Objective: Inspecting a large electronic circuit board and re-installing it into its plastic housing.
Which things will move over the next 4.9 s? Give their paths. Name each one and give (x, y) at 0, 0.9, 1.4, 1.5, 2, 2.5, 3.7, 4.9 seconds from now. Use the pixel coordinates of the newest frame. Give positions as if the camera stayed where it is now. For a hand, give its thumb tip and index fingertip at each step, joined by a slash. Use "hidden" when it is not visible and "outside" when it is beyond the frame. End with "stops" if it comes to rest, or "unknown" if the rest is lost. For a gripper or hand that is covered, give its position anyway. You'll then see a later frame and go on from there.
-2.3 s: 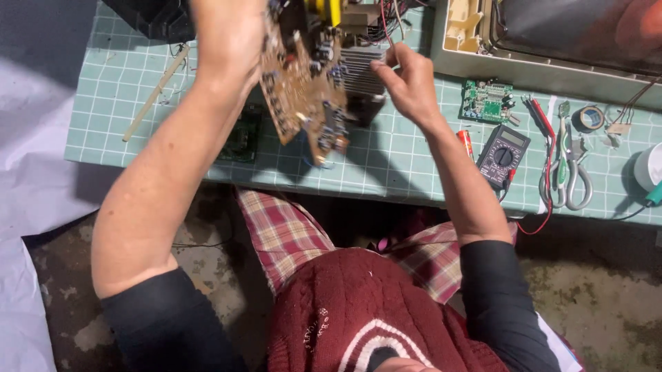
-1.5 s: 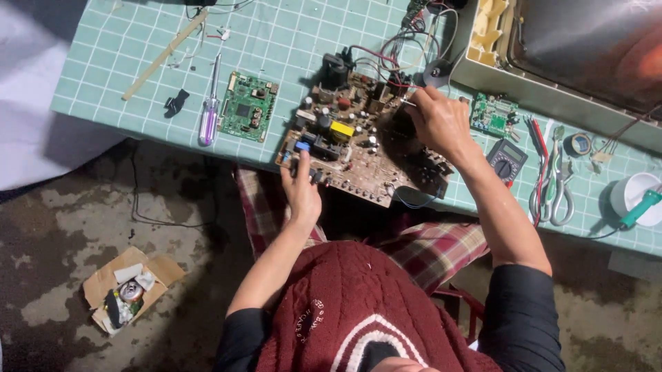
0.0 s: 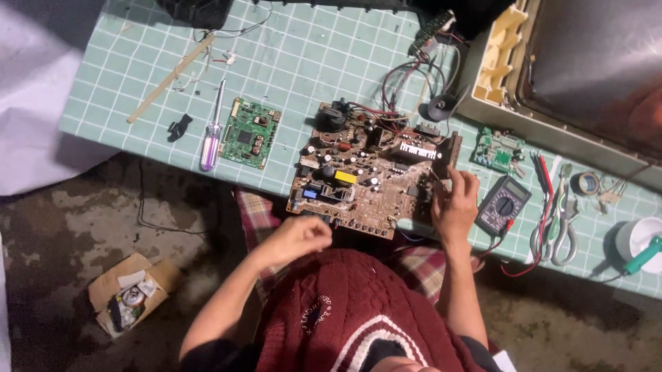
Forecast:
large brown circuit board: (372, 170) (385, 166) stops
small wired tube socket board: (432, 33) (432, 33) (442, 37) (438, 40) (445, 65) (376, 139) (364, 186) (410, 188)
left hand: (330, 240)/(329, 235) (479, 86)/(450, 39) (444, 36)/(448, 33) (437, 35)/(440, 36) (427, 96)/(428, 95) (404, 189)/(405, 206) (380, 207)/(403, 205) (392, 216)/(411, 214)
right hand: (437, 183)/(450, 167) (462, 187)/(475, 173) (462, 185)/(464, 181) (463, 185)/(464, 180) (466, 186)/(466, 183) (490, 181)/(489, 176) (414, 98)/(417, 99) (447, 90)/(444, 87)

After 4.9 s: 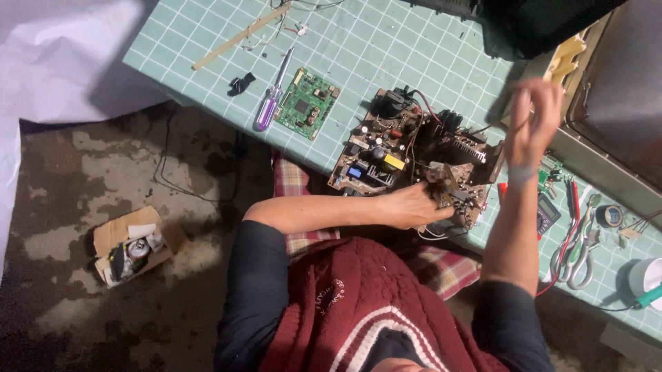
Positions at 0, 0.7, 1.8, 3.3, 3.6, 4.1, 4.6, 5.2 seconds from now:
small green circuit board with black chip: (307, 103) (307, 103) (307, 103) (307, 103) (307, 103) (319, 101) (301, 100) (271, 80)
purple-handled screwdriver: (272, 95) (272, 95) (272, 95) (272, 95) (272, 95) (277, 82) (222, 51) (214, 43)
flat wooden stick: (241, 36) (241, 36) (238, 50) (201, 29) (192, 17) stops
small wired tube socket board: (443, 184) (448, 167) stops
left hand: (423, 207)/(444, 208) (351, 103)/(355, 85) (288, 21)/(290, 21) (205, 4)/outside (240, 48)/(218, 15) (276, 101)/(272, 78) (229, 68)/(222, 50) (231, 64)/(209, 42)
right hand: (518, 89)/(514, 87) (482, 203)/(495, 172) (565, 43)/(575, 1) (585, 66)/(580, 60) (514, 80)/(523, 53) (339, 140)/(328, 94) (298, 137)/(300, 71) (278, 108)/(279, 41)

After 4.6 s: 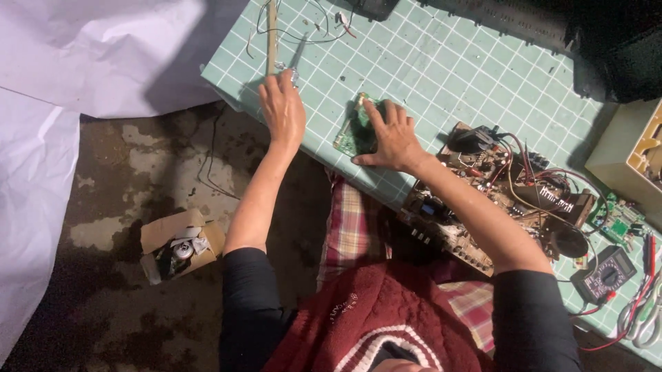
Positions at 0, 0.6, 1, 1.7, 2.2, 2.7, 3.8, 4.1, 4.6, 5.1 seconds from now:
small green circuit board with black chip: (362, 128) (333, 108) (326, 97) (326, 97) (326, 97) (326, 97) (326, 97) (314, 99) (279, 80) (262, 70)
purple-handled screwdriver: (291, 74) (285, 65) (265, 108) stops
black plastic TV housing: (517, 21) (517, 21) (517, 21) outside outside (518, 13) (471, 9) (464, 5) (484, 66) (484, 66)
left hand: (294, 91)/(291, 73) (296, 86)/(279, 65) (354, 76)/(343, 45) outside outside outside (318, 81)/(271, 51) (332, 118)/(297, 81) (295, 102)/(262, 75) (276, 89)/(250, 63)
right hand: (353, 165)/(365, 99) (338, 135)/(350, 69) outside outside outside outside outside outside outside (604, 209)/(609, 196)

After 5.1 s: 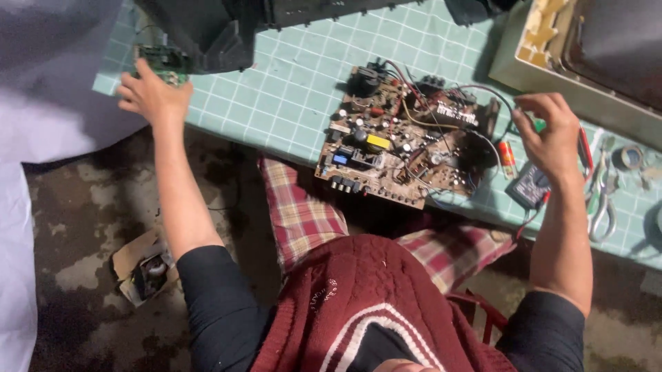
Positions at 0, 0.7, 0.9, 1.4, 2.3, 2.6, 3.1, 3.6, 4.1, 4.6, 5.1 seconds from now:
large brown circuit board: (403, 136) (411, 145) (410, 148) (410, 150) (400, 144) (400, 117) (390, 66) (383, 46) (378, 39) (369, 46) (373, 46)
small green circuit board with black chip: (162, 68) (170, 81) stops
left hand: (186, 85)/(147, 64) (364, 223)/(359, 210) (405, 226)/(408, 217) (400, 209)/(404, 215) (352, 171)/(356, 154) (334, 130)/(335, 117) (327, 38)/(337, 27) outside outside (266, 31)/(265, 13) (299, 68)/(290, 50)
right hand: (517, 116)/(518, 101) (434, 83)/(435, 82) (422, 99)/(427, 89) (421, 104)/(427, 95) (450, 129)/(450, 127) (448, 131)/(454, 125) (435, 107)/(435, 111) (409, 87)/(409, 98) (399, 86)/(404, 100) (401, 94)/(404, 101) (405, 93)/(412, 103)

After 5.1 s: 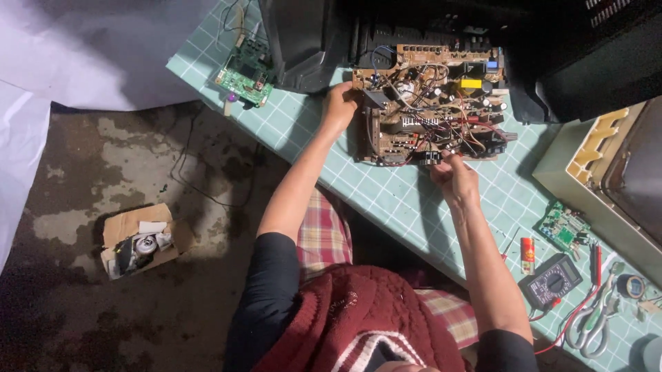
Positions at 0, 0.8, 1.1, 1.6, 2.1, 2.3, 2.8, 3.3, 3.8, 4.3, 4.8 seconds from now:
large brown circuit board: (432, 105) (426, 107) (426, 110) (425, 128) (425, 134) (425, 134) (428, 134) (427, 132) (421, 123) (421, 118) (414, 118)
left hand: (356, 102)/(353, 85) (346, 107)/(352, 86) (347, 107)/(350, 89) (347, 124)/(347, 106) (347, 128)/(345, 111) (348, 127)/(346, 111) (348, 128)/(347, 111) (347, 132)/(349, 110) (343, 113)/(345, 94) (336, 108)/(343, 87) (333, 108)/(343, 88)
right hand: (446, 153)/(449, 163) (437, 154)/(442, 162) (437, 159)/(443, 166) (435, 177)/(440, 183) (433, 183)/(439, 189) (434, 184)/(439, 189) (434, 184)/(440, 189) (437, 182)/(441, 188) (428, 172)/(431, 179) (425, 164)/(426, 175) (435, 176)/(436, 179)

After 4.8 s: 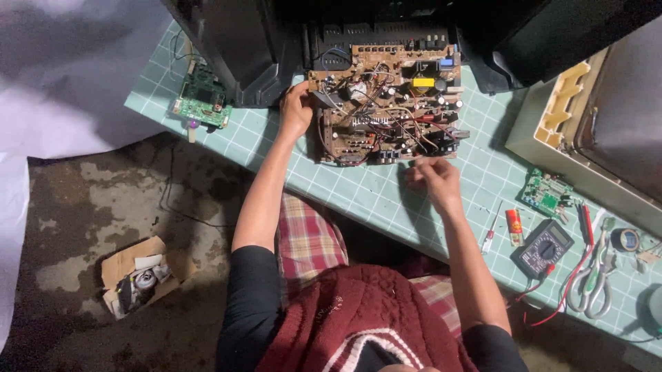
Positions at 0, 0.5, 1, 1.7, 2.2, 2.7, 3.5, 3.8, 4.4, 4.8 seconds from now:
large brown circuit board: (388, 104) (383, 104) (385, 99) (392, 103) (384, 102) (385, 110) (392, 114) (396, 114) (394, 119) (395, 119)
left hand: (306, 109)/(312, 87) (309, 99)/(303, 72) (302, 72)/(308, 66) (309, 55)/(296, 42) (298, 74)/(299, 78) (312, 84)/(302, 71) (321, 87)/(309, 81) (323, 88)/(310, 82) (325, 95)/(313, 89) (328, 93)/(315, 86)
right hand: (415, 160)/(418, 162) (471, 117)/(472, 116) (460, 113)/(459, 106) (458, 116)/(462, 106) (458, 117)/(456, 109) (452, 124)/(449, 130) (457, 124)/(454, 129) stops

